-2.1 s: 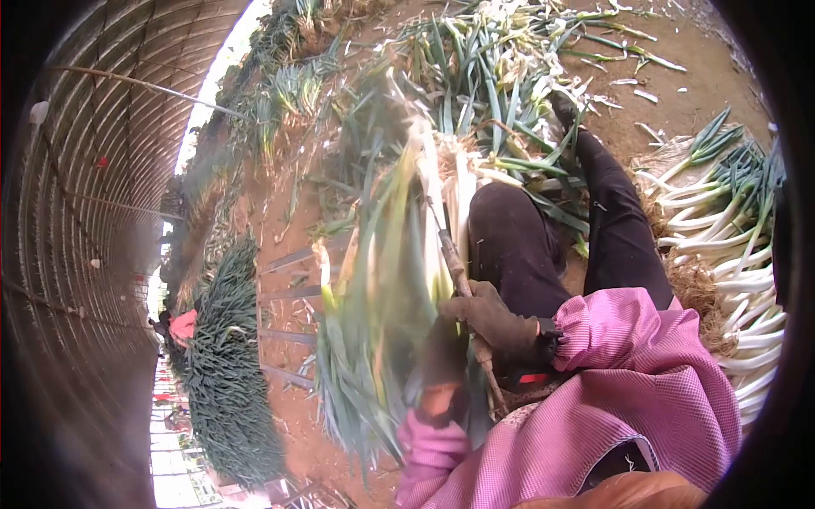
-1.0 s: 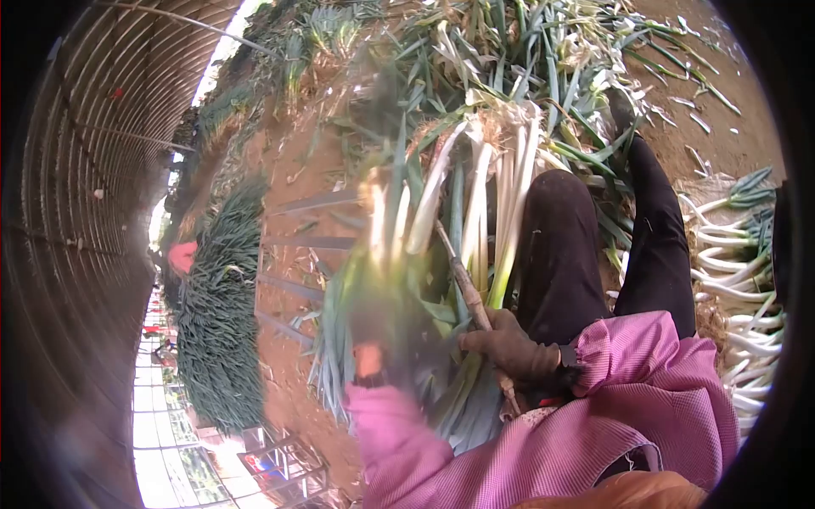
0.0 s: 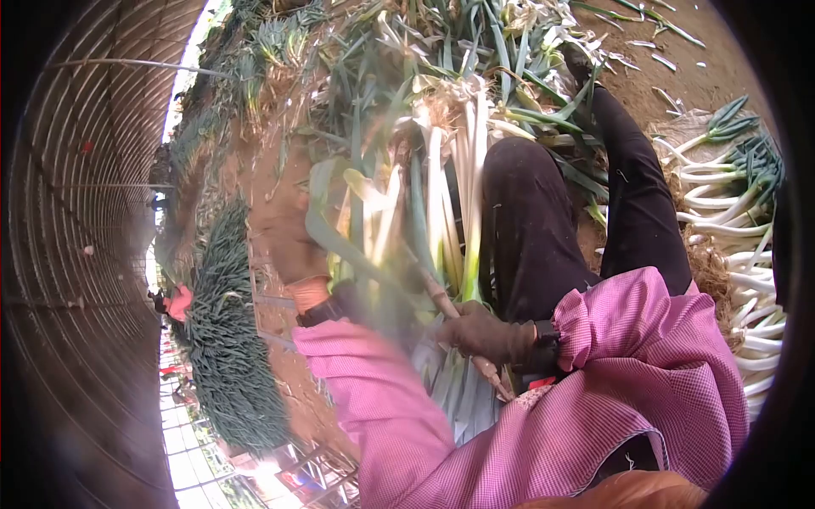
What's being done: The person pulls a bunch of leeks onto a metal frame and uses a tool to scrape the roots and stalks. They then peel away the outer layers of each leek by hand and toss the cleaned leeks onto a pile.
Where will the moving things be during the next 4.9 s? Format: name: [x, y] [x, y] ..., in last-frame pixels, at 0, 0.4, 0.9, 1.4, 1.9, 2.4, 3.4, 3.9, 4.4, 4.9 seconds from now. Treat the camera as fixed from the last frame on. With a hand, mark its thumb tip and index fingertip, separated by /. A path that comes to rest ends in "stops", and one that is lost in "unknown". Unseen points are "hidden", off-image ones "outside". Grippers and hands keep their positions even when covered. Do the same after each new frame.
metal nozzle tool with hose: [442, 302] [432, 330] [428, 331] [437, 282] [426, 259] [424, 241] [435, 283] [442, 249] [429, 241] [471, 243]
bunch of leeks: hidden hidden hidden hidden hidden hidden [382, 228] [403, 258] [412, 281] [444, 290]
loose green leek leaf: [334, 239] [431, 117] [431, 117] hidden hidden hidden hidden hidden hidden hidden
left hand: [323, 221]/[310, 211] [380, 289]/[367, 292] [400, 282]/[382, 281] [429, 295]/[417, 288] [412, 286]/[413, 269] [409, 309]/[412, 295] [397, 222]/[400, 218] [434, 284]/[420, 277] [440, 313]/[412, 299] [464, 349]/[443, 324]
right hand: [432, 336]/[439, 332] [430, 362]/[423, 333] [425, 367]/[414, 355] [430, 300]/[413, 288] [417, 297]/[407, 288] [408, 255]/[415, 270] [433, 326]/[434, 273] [423, 273]/[429, 272] [415, 251]/[404, 246] [464, 265]/[479, 286]

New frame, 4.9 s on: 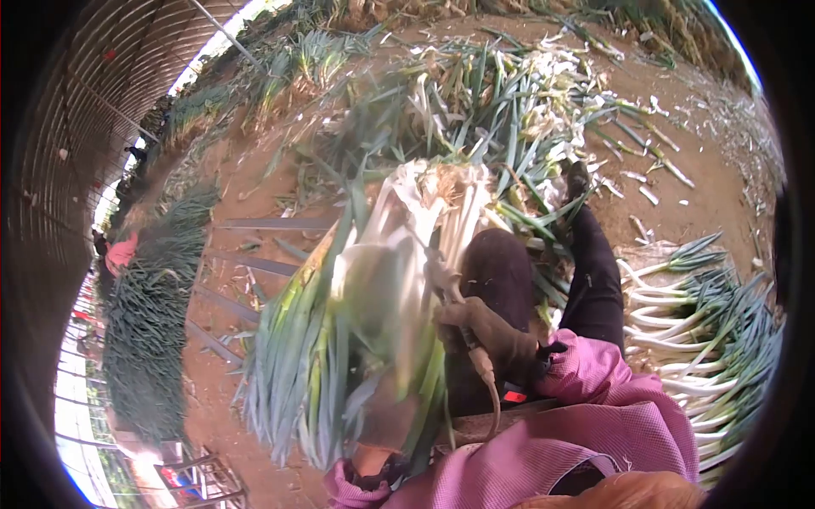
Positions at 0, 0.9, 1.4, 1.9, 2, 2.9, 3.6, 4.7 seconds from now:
bunch of leeks: [410, 337] [426, 345] [421, 343] [444, 338] [432, 326] [479, 334] [483, 323] [474, 329]
left hand: [415, 393]/[399, 367] [453, 424]/[421, 399] [430, 425]/[413, 402] [456, 366]/[450, 345] [448, 340]/[437, 317] [472, 375]/[441, 349] [443, 352]/[442, 348] [451, 358]/[445, 354]
right hand: [445, 317]/[452, 338] [440, 249]/[440, 216] [514, 122]/[489, 88] [506, 343]/[507, 338] [516, 330]/[517, 324] [544, 217]/[557, 191] [554, 166]/[546, 146] [471, 204]/[469, 197]

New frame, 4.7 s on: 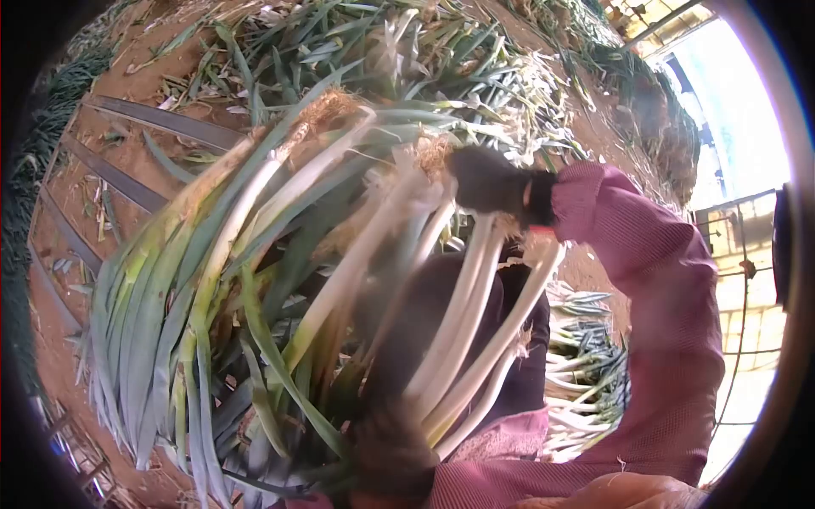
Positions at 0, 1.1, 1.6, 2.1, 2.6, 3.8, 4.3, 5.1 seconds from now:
bunch of leeks: [439, 382] [430, 408] [476, 431] [538, 420] outside hidden hidden hidden
bunch of leeks: hidden hidden hidden hidden hidden [333, 326] [323, 303] [431, 387]
left hand: [405, 415]/[396, 409] [425, 447]/[393, 398] [443, 461]/[434, 436] [531, 426]/[525, 412] [580, 472]/[577, 460] [339, 354]/[302, 334] [331, 330]/[290, 306] [452, 442]/[379, 422]
right hand: [463, 201]/[461, 190] [502, 400]/[498, 386] [496, 394]/[488, 391] [535, 424]/[539, 415] unknown

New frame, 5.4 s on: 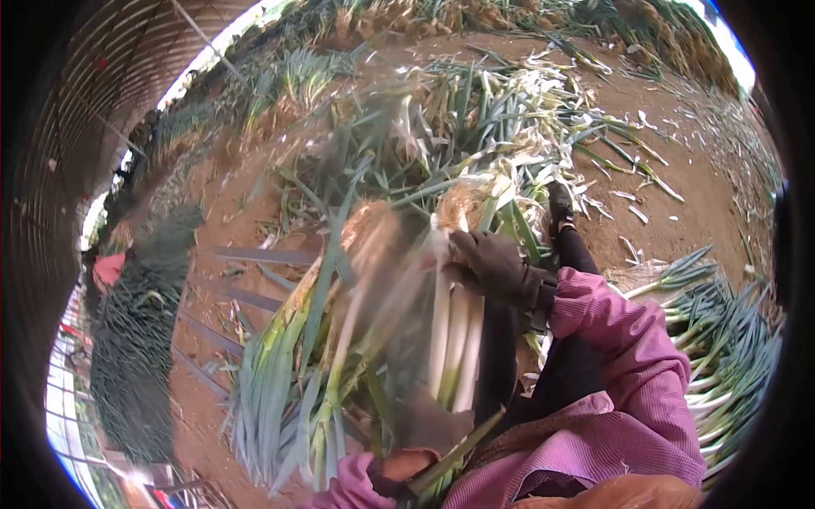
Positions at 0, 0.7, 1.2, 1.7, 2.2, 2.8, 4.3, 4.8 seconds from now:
bunch of leeks: [452, 369] [467, 361] [474, 363] [470, 365] [455, 363] [411, 403] [477, 392] [509, 381]
left hand: [460, 441]/[431, 429] [454, 434]/[453, 431] [448, 458]/[461, 453] [451, 455]/[456, 438] [447, 406]/[439, 368] [416, 453]/[405, 438] [453, 437]/[441, 413] [485, 457]/[471, 414]
right hand: [455, 267]/[456, 238] [444, 244]/[444, 232] [477, 217]/[474, 192] [475, 208]/[477, 202] [459, 236]/[444, 209] [454, 199]/[457, 187] [560, 202]/[567, 181] [491, 415]/[481, 402]

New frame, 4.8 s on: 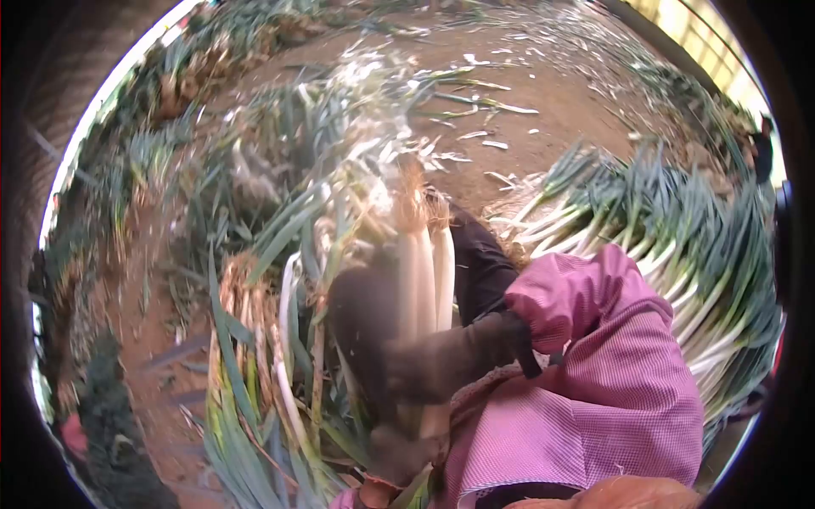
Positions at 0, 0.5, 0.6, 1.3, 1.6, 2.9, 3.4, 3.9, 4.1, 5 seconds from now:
bunch of leeks: [424, 356] [673, 270] [722, 293] [712, 350] hidden hidden hidden hidden hidden hidden
single leek: hidden hidden hidden hidden [261, 348] [336, 372] [330, 379] [342, 375] [370, 326] [730, 369]
left hand: [443, 434]/[405, 403] [563, 378]/[552, 336] [587, 375]/[579, 335] [471, 356]/[453, 337] [276, 361]/[263, 364] [356, 388]/[345, 383] [350, 411]/[353, 399] [367, 409]/[363, 408] [394, 423]/[381, 408] [511, 345]/[495, 321]
right hand: [417, 397]/[398, 391] [713, 301]/[721, 292] [753, 329]/[763, 321] [706, 399]/[715, 401] [688, 320]/[700, 311] [306, 280]/[279, 273] [305, 214]/[309, 208] [322, 264]/[295, 238] [380, 346]/[359, 332] [715, 380]/[713, 385]

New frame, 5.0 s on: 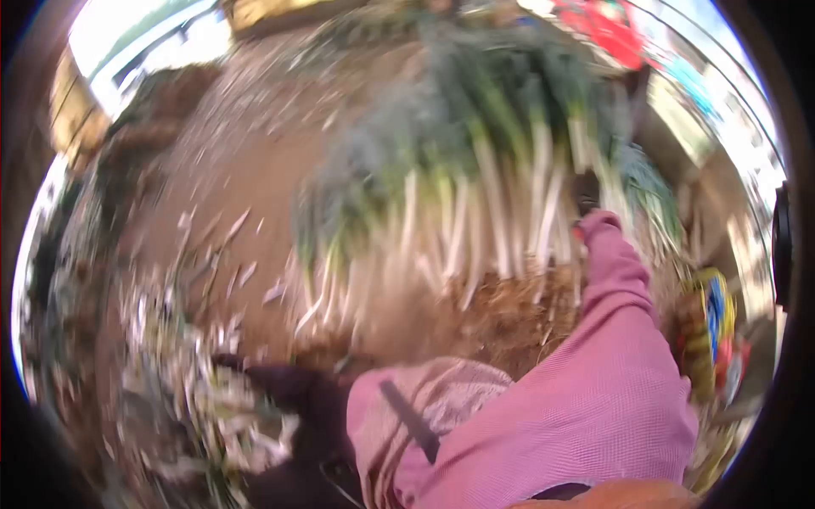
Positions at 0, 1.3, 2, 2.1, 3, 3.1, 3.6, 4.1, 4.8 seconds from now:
metal nozzle tool with hose: hidden [290, 451] outside outside outside outside outside outside outside
left hand: [350, 447]/[326, 443] outside outside outside outside outside outside outside outside
right hand: [579, 176]/[582, 179] [302, 457]/[298, 459] outside outside outside outside outside outside outside

